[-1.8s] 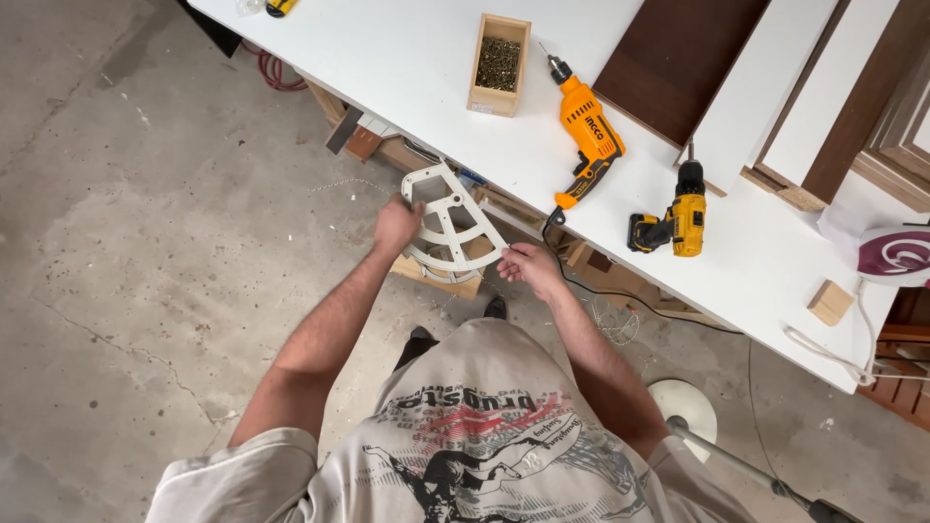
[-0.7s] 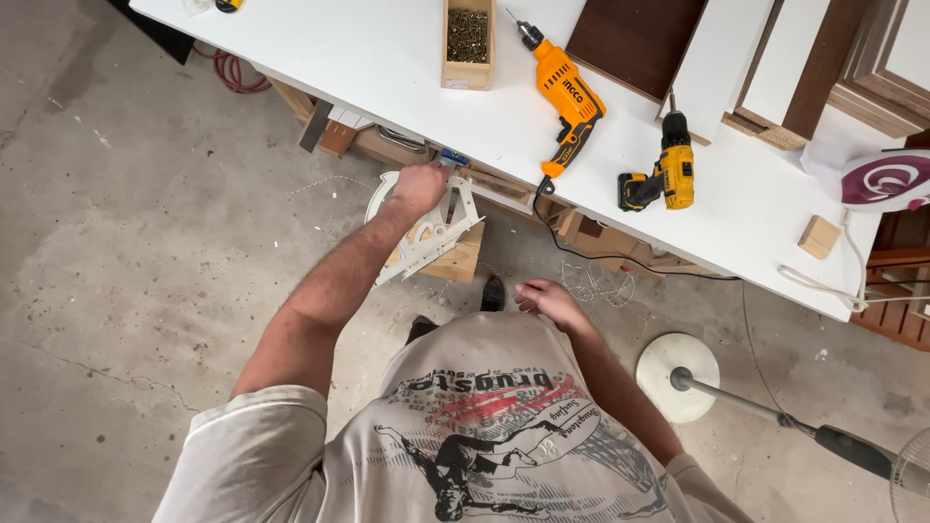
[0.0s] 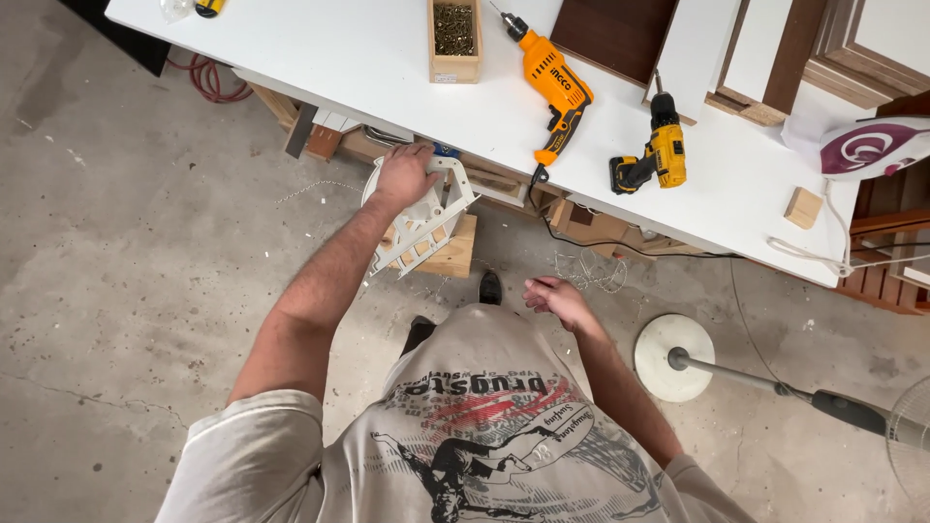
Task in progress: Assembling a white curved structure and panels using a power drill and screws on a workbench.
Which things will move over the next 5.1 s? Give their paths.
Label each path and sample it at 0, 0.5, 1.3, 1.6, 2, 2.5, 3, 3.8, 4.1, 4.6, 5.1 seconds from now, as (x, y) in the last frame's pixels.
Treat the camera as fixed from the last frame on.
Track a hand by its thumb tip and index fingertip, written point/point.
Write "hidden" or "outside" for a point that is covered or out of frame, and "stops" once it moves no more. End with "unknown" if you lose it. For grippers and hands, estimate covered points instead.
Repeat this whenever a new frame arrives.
long white panel: (697, 52) (697, 52) outside outside outside (316, 278) (207, 430) (210, 432) (207, 434) (214, 430) (40, 279)
left hand: (438, 175)/(434, 148) (441, 175)/(432, 151) (458, 172)/(441, 154) (452, 178)/(435, 162) (464, 159)/(442, 139) (376, 259)/(300, 216) (292, 353)/(247, 376) (293, 362)/(253, 378) (292, 360)/(251, 375) (287, 360)/(251, 375) outside
right hand: (527, 280)/(527, 283) (718, 199)/(703, 204) (721, 88)/(718, 94) (761, 81)/(766, 80) (853, 47)/(869, 29) (527, 230)/(519, 218) (410, 267)/(418, 280) (409, 271)/(406, 283) (406, 272)/(405, 285) (409, 271)/(413, 285) (398, 261)/(384, 254)

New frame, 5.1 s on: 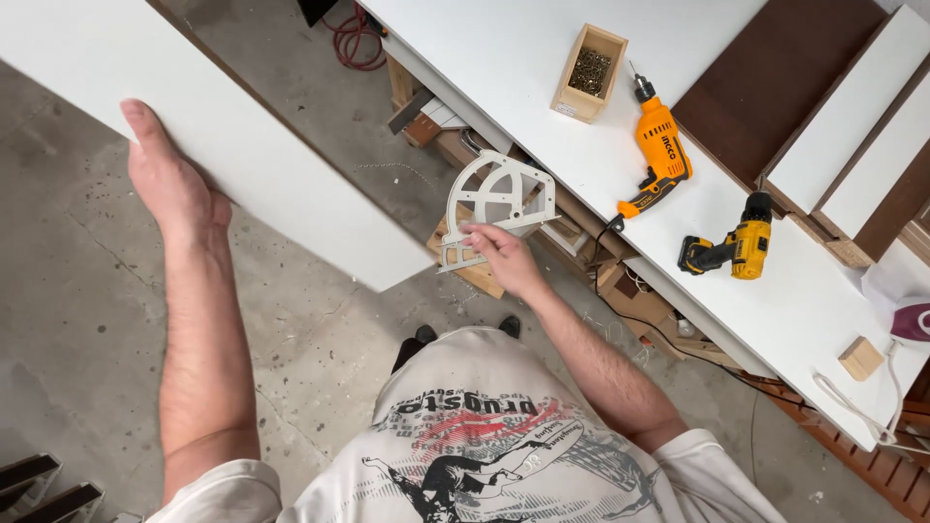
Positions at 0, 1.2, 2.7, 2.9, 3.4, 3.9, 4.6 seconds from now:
long white panel: (203, 123) (286, 120) (395, 300) (450, 309) (508, 300) (495, 285) (495, 289)
left hand: (125, 107)/(165, 86) (198, 122)/(211, 131) (346, 288)/(344, 309) (389, 309)/(374, 313) (443, 319)/(434, 318) (506, 276)/(505, 301) (491, 293)/(491, 298)
right hand: (474, 237)/(462, 228) (519, 246)/(509, 262) (464, 310)/(466, 294) (509, 313)/(517, 304) (559, 324)/(568, 319) (523, 320)/(517, 311) (535, 322)/(524, 305)

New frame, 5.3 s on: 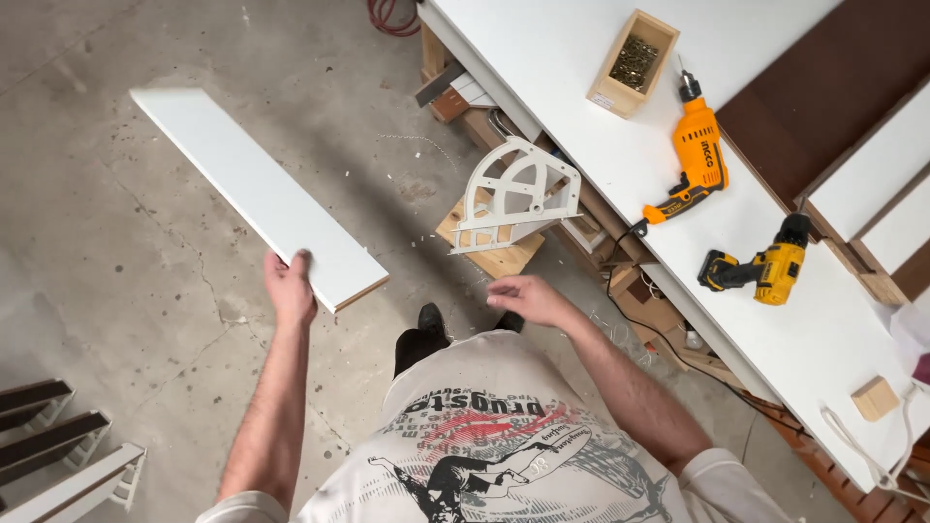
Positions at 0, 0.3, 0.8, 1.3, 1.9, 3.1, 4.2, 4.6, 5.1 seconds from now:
white curved bracket structure: (517, 196) (517, 196) (517, 196) (517, 196) (517, 196) (517, 196) (517, 196) (517, 196) (542, 171)
long white panel: (262, 196) (200, 144) (444, 215) (480, 297) (498, 262) (493, 253) (490, 250) (496, 249) (500, 234)
left hand: (305, 251)/(292, 244) (265, 243)/(240, 238) (385, 299)/(383, 276) (461, 308)/(475, 290) (482, 277)/(492, 261) (475, 264)/(485, 249) (472, 257)/(482, 245) (473, 253)/(477, 245) (475, 202)/(470, 195)
right hand: (492, 302)/(487, 284) (446, 175)/(447, 133) (461, 221)/(472, 181) (522, 320)/(493, 296) (528, 286)/(507, 265) (519, 269)/(499, 249) (518, 266)/(496, 244) (520, 258)/(505, 237) (515, 244)/(511, 230)

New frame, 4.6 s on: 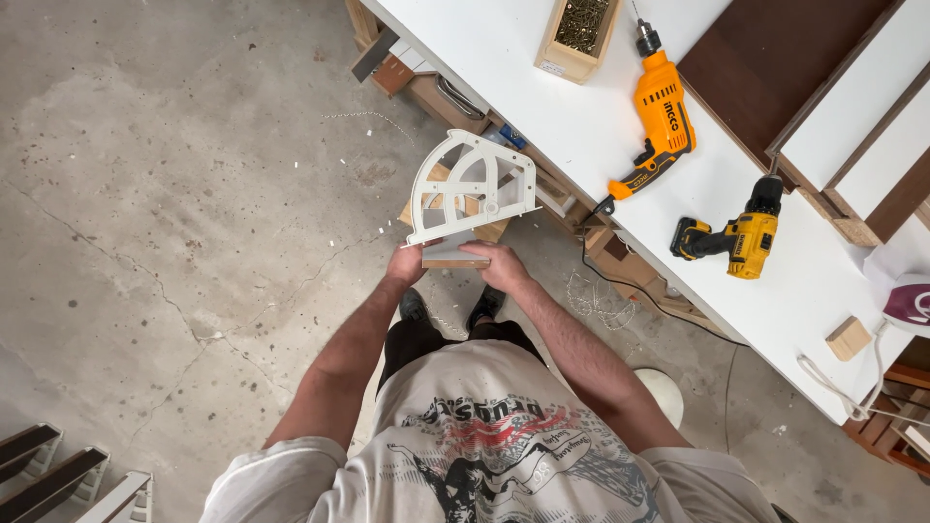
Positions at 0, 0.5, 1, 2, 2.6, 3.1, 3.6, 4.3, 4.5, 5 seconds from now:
long white panel: (453, 253) (454, 239) (457, 199) (459, 205) (458, 204) (458, 203) (456, 205) (457, 208) (458, 209) hidden
left hand: (432, 257)/(435, 248) (418, 218)/(412, 207) (423, 223)/(416, 206) (430, 193)/(428, 191) (428, 195)/(426, 194) (427, 192)/(426, 192) (427, 192)/(424, 183) (446, 197)/(455, 194) (454, 197)/(460, 194) (457, 204)/(466, 201)
right hand: (478, 264)/(459, 244) (472, 248)/(465, 234) (471, 217)/(472, 203) (469, 203)/(480, 190) (469, 207)/(479, 190) (468, 208)/(481, 192) (481, 222)/(476, 216) (473, 200)/(469, 203) (474, 197)/(472, 201) (480, 205)/(473, 196)

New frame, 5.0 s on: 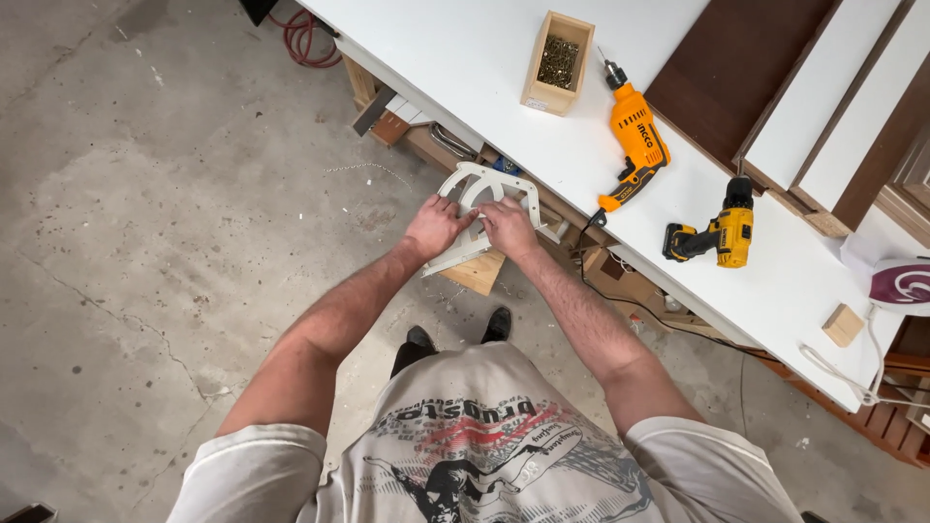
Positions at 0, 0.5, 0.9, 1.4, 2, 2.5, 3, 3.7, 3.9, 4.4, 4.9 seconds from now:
orange corded power drill: (638, 134) (638, 134) (638, 134) (638, 134) (643, 127) (654, 127) (645, 153) (543, 193) (539, 193) (534, 183) (526, 183)
right hand: (483, 219)/(477, 211) (486, 206)/(503, 200) (485, 214)/(503, 207) (484, 211)/(498, 205) (644, 160)/(640, 175) (664, 151)/(650, 162) (655, 198)/(679, 190) (574, 224)/(592, 207) (572, 220)/(589, 207) (570, 203)/(589, 190) (565, 208)/(582, 193)

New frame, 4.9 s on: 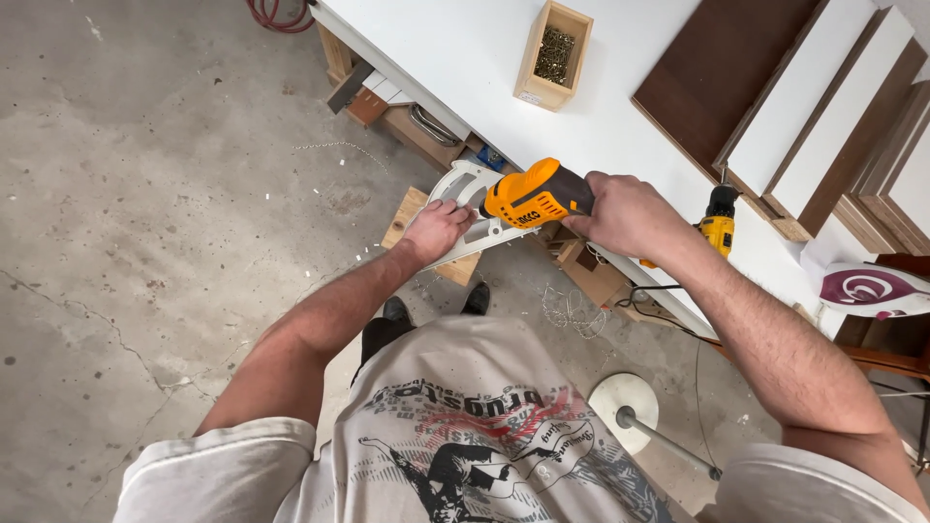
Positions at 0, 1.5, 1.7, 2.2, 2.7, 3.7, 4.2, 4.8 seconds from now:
white curved bracket structure: (469, 209) (487, 208) (487, 208) (489, 202) (490, 202) (493, 200) (479, 206) (483, 208)
orange corded power drill: (538, 196) (658, 157) (638, 151) (627, 122) (623, 115) stops
right hand: (577, 224)/(592, 208) (663, 198)/(647, 203) (645, 180)/(634, 183) (638, 144)/(624, 151) (610, 117)/(614, 123) (564, 53)/(567, 53) (512, 196)/(507, 183) (482, 217)/(478, 215)

